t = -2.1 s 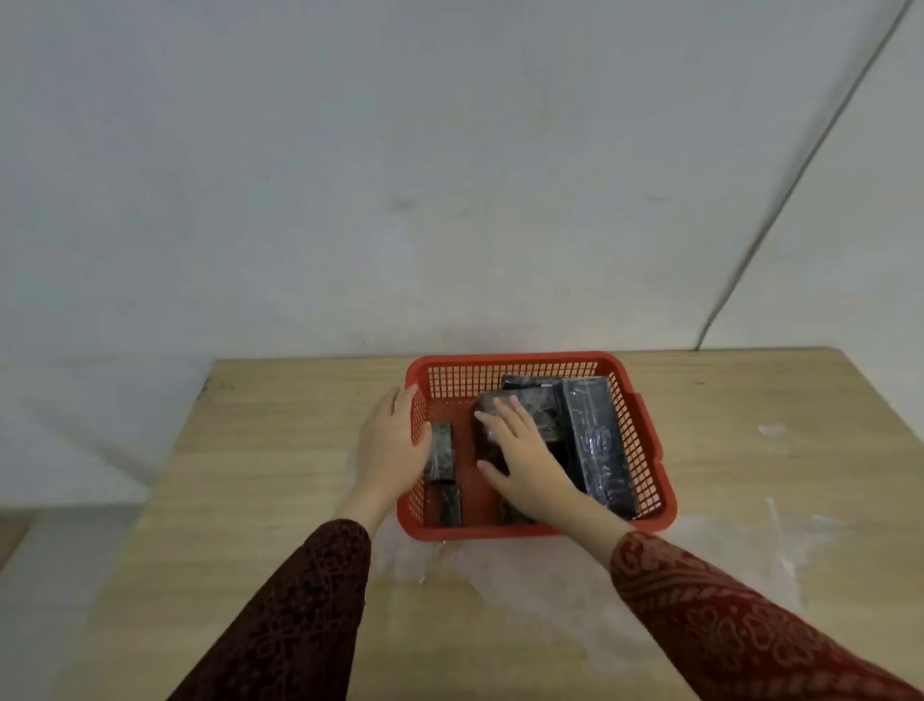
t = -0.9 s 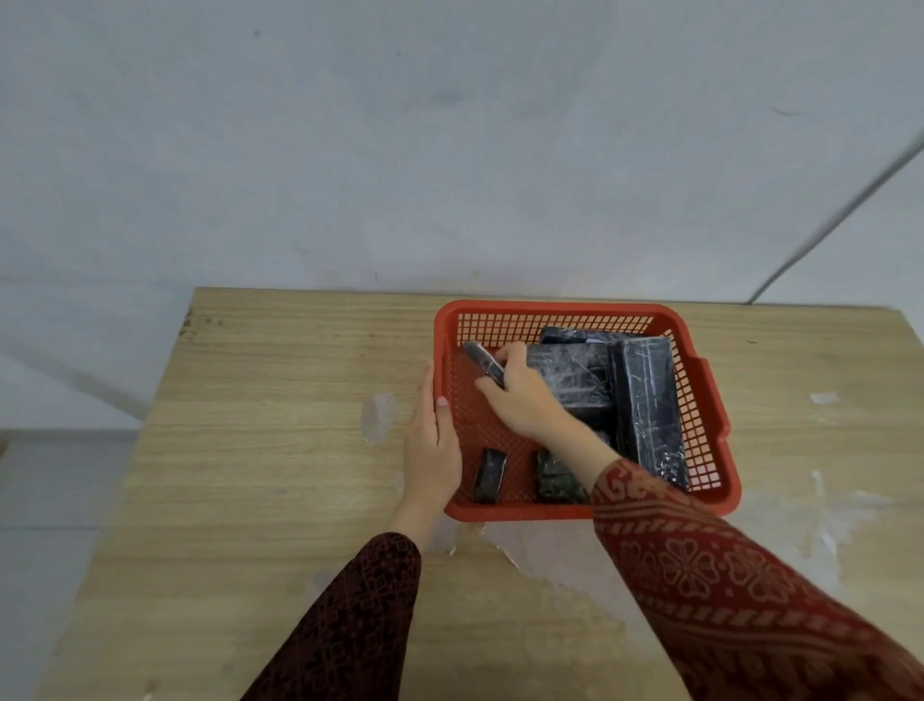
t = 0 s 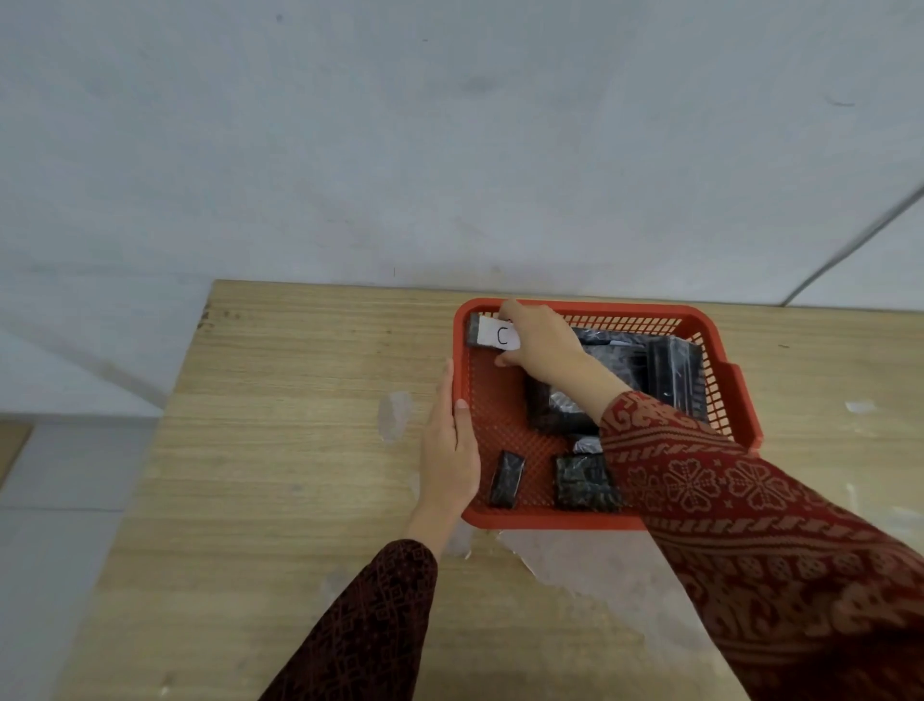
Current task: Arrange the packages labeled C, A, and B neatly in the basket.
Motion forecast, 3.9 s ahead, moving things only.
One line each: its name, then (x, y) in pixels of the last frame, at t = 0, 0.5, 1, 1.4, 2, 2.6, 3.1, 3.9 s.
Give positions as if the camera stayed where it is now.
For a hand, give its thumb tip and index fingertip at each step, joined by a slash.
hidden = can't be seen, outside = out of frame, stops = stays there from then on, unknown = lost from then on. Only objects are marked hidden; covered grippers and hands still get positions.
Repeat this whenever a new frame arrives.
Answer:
small gray package labeled C: (500, 334) (497, 361) (491, 359) (502, 359) stops
tiny black package labeled A: (507, 478) (507, 478) (507, 478) (507, 478) (498, 434) (492, 389) stops
thin black package labeled B: (618, 338) (618, 338) (618, 338) (618, 338) (618, 338) (618, 338) (638, 344) (648, 321)
large wrapped package labeled A: (589, 383) (611, 381) (609, 388) stops
right hand: (499, 368)/(503, 322) (513, 373)/(505, 344) (506, 367)/(500, 360) (512, 391)/(494, 375) (496, 423)/(500, 417) (496, 391)/(491, 378) (562, 350)/(554, 336) (627, 320)/(615, 295)

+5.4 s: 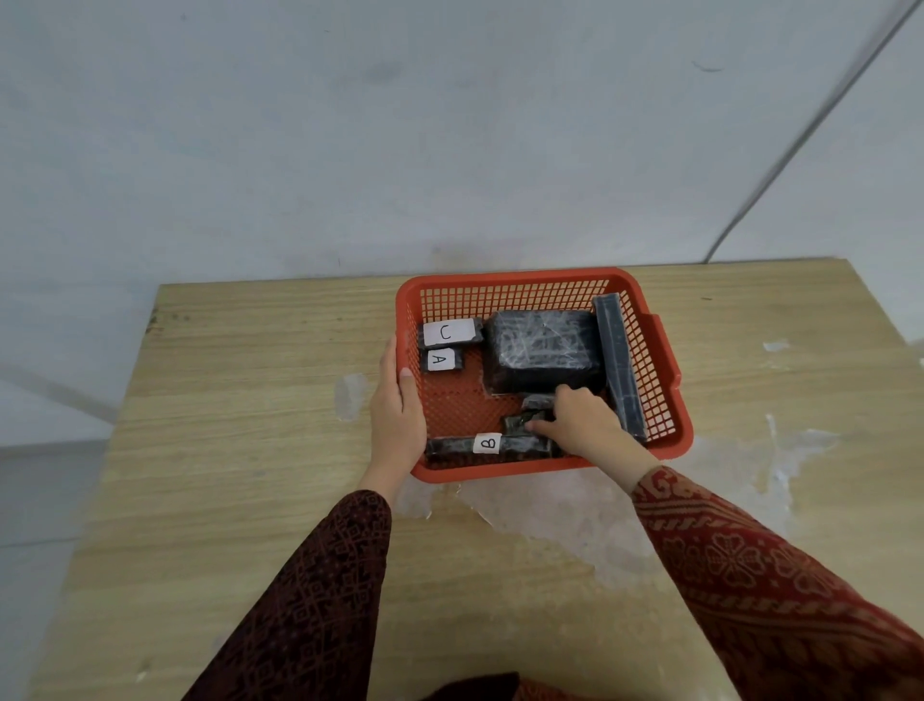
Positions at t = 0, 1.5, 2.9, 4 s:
dark green package labeled C: (530, 426) (457, 399) (448, 387) (452, 389)
slim bluish package labeled A: (541, 403) (541, 403) (541, 403) (455, 425)
right hand: (530, 424)/(558, 409) (479, 414)/(470, 398) (449, 403)/(447, 375) (476, 432)/(471, 425)

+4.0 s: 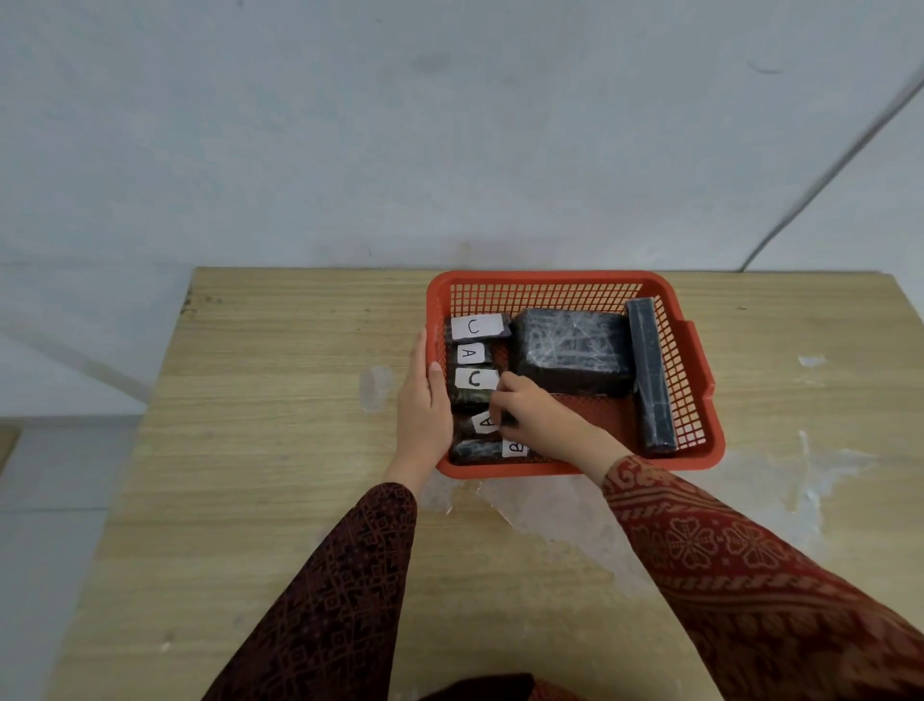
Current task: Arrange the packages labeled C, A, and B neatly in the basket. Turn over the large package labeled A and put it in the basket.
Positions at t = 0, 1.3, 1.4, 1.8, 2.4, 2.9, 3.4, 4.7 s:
large wrapped package labeled A: (572, 350) (572, 350) (572, 350) (572, 350) (572, 350) (576, 350) (606, 346) (661, 443)
long black package labeled A: (651, 376) (655, 360) (652, 362) (702, 345) (773, 466) (772, 450) stops
left hand: (435, 363)/(423, 330) (445, 374)/(443, 348) (458, 383)/(456, 357) (579, 455)/(570, 454) (582, 458)/(568, 465) (553, 364)/(526, 338) (558, 314)/(554, 314) (622, 381)/(598, 359)
right hand: (502, 432)/(498, 424) (632, 410)/(647, 372) (631, 414)/(655, 363) (708, 405)/(735, 335) (756, 516)/(756, 446) (628, 373)/(652, 324) (651, 377)/(675, 315) (677, 395)/(679, 361)

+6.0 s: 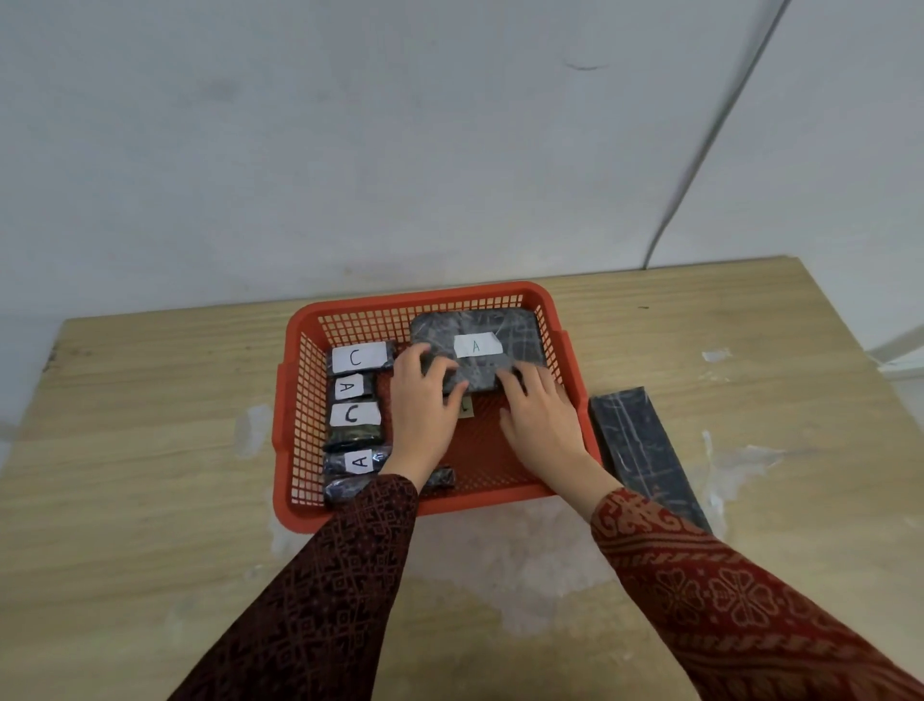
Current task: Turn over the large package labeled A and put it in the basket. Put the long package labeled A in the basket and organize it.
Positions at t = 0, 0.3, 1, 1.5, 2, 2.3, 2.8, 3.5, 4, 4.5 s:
long black package labeled A: (650, 463) (650, 463) (695, 449) (631, 389) (479, 425) (480, 432) (481, 436) (486, 434) (478, 434) (481, 441)
left hand: (462, 383)/(453, 369) (471, 394)/(461, 365) (627, 417)/(671, 393) (573, 349)/(550, 308) (426, 421)/(400, 406) (429, 431)/(397, 403) (426, 436)/(400, 404) (438, 434)/(428, 425) (418, 459)/(401, 433) (381, 500)/(377, 503)
right hand: (509, 408)/(506, 369) (524, 426)/(521, 380) (699, 496)/(716, 466) (699, 401)/(697, 380) (537, 426)/(553, 375) (519, 451)/(531, 403) (522, 443)/(530, 412) (487, 466)/(505, 452) (490, 472)/(503, 444) (491, 520)/(500, 488)

